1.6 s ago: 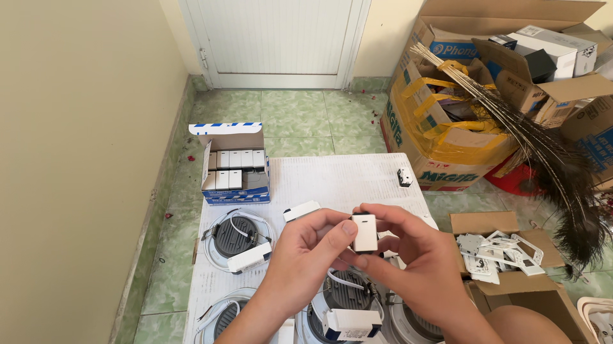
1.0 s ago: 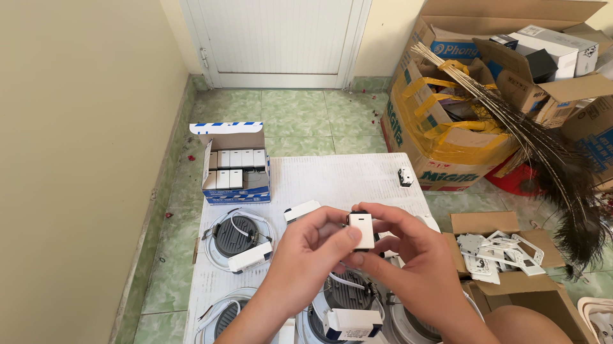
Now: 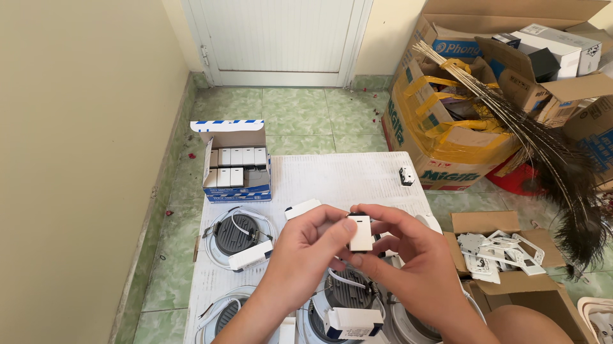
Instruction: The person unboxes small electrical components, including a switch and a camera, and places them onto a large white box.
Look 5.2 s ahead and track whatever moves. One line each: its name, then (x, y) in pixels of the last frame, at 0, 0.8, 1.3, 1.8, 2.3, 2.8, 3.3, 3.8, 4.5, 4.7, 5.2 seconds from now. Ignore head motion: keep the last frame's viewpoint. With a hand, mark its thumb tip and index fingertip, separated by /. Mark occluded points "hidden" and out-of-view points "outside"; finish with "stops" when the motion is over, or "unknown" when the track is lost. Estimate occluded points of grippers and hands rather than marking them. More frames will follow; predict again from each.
white rocker switch module: (360, 233) (352, 233) (285, 217) (255, 169) (254, 167) (249, 174) stops
white rocker switch module: (406, 176) (406, 176) (406, 176) (406, 176) (406, 176) (406, 176) (406, 176) (402, 174) (360, 224) (361, 220) (357, 210)
left hand: (351, 222)/(356, 228) (348, 246)/(345, 228) (282, 231)/(279, 219) (203, 196)/(210, 194) (207, 195)/(214, 190) (216, 198)/(219, 192) (224, 203)/(227, 196) (243, 206)/(245, 206) (342, 245)/(340, 205) (360, 240)/(368, 201) (365, 224)/(351, 201)
right hand: (354, 258)/(359, 212) (345, 257)/(349, 215) (296, 238)/(279, 198) (261, 184)/(254, 157) (259, 180)/(258, 159) (254, 186)/(247, 157) (359, 132)/(357, 118) (405, 187)/(394, 171) (377, 223)/(353, 211) (379, 210)/(347, 216) (366, 220)/(360, 210)

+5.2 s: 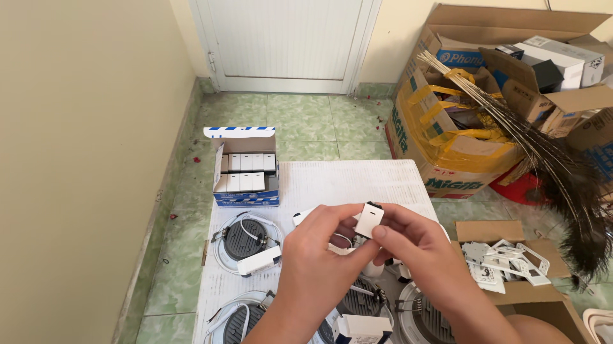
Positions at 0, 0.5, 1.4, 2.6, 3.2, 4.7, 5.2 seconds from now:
white rocker switch module: (369, 221) (375, 223) (375, 221) (377, 227) (382, 229) (383, 222) (379, 226)
left hand: (376, 234)/(363, 211) (382, 243)/(371, 205) (385, 240)/(376, 205) (388, 249)/(381, 205) (389, 250)/(385, 208) (379, 241)/(377, 202) (379, 244)/(379, 205)
right hand: (376, 230)/(369, 220) (382, 236)/(361, 223) (379, 244)/(372, 214) (381, 248)/(376, 206) (385, 240)/(370, 212) (388, 241)/(379, 209) (377, 250)/(375, 205)

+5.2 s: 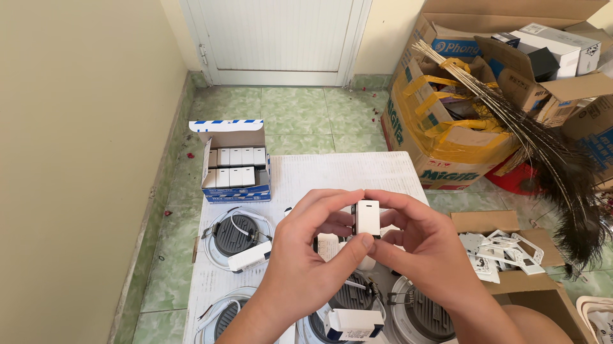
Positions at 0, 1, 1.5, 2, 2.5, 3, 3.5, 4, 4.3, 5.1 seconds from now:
white rocker switch module: (367, 218) (364, 219) (367, 221) (367, 221) (366, 217) (365, 215) (365, 217) (367, 223) (358, 235) (359, 228)
left hand: (366, 236)/(366, 196) (364, 232)/(357, 201) (352, 222)/(358, 200) (371, 239)/(362, 197) (361, 233)/(359, 200) (363, 236)/(352, 201) (355, 231)/(361, 203) (349, 233)/(374, 211) (347, 217)/(359, 236) (358, 241)/(372, 231)
right hand: (366, 242)/(364, 197) (361, 242)/(365, 200) (363, 246)/(368, 201) (364, 245)/(369, 198) (364, 239)/(370, 201) (361, 239)/(367, 194) (361, 242)/(366, 200) (364, 245)/(365, 201) (354, 255)/(354, 213) (358, 247)/(357, 207)

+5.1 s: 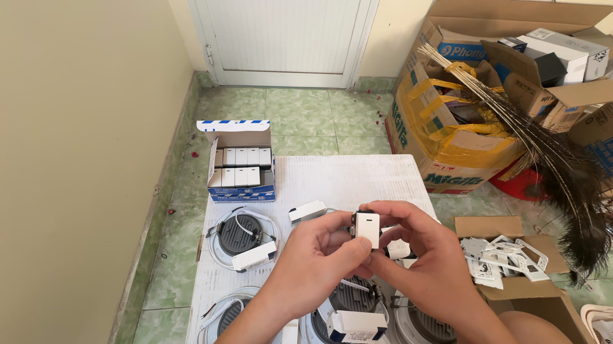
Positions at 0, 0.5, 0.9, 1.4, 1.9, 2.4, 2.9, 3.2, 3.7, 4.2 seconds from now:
white rocker switch module: (367, 230) (362, 236) (365, 230) (313, 208) (262, 168) (265, 170) (261, 174) hidden hidden hidden
left hand: (366, 243)/(380, 233) (356, 219)/(374, 229) (366, 243)/(380, 232) (314, 221)/(311, 204) (205, 190)/(193, 168) (209, 193)/(199, 171) (215, 193)/(204, 170) (223, 196)/(222, 178) (229, 200)/(231, 189) (220, 195)/(220, 177)
right hand: (365, 249)/(365, 209) (358, 257)/(358, 215) (362, 250)/(364, 211) (320, 233)/(310, 196) (265, 185)/(262, 158) (266, 184)/(270, 158) (268, 162)/(263, 155) (274, 165)/(270, 140) (267, 179)/(255, 160) (273, 182)/(261, 180)

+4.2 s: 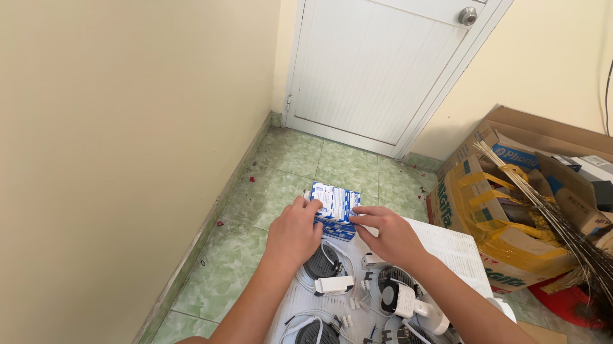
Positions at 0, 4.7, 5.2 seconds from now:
right hand: (360, 226)/(349, 221) outside outside

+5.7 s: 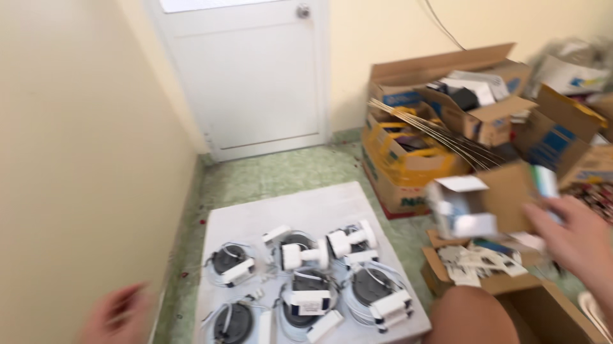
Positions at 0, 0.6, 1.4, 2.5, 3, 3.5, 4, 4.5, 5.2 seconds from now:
small open product box: (479, 204) (254, 213) (239, 213) stops
small open product box: (542, 183) (262, 154) (281, 199) stops
white bullet camera: (305, 255) (305, 255) (305, 255) (272, 258) (271, 259) (419, 276) (407, 303) (403, 304) (270, 277)
large white box: (302, 268) (302, 268) (302, 268) (302, 268) (302, 268) (302, 268) (280, 271) (275, 274) (250, 293)
left hand: (167, 290)/(162, 279) (239, 249)/(234, 197) (237, 236)/(221, 208) unknown
right hand: (528, 211)/(529, 215) (270, 168)/(272, 175) (280, 174)/(279, 176) (285, 247)/(286, 247) (278, 262)/(276, 256) (422, 270)/(404, 269) (409, 293)/(396, 299) (405, 296)/(393, 302) (284, 289)/(272, 265)

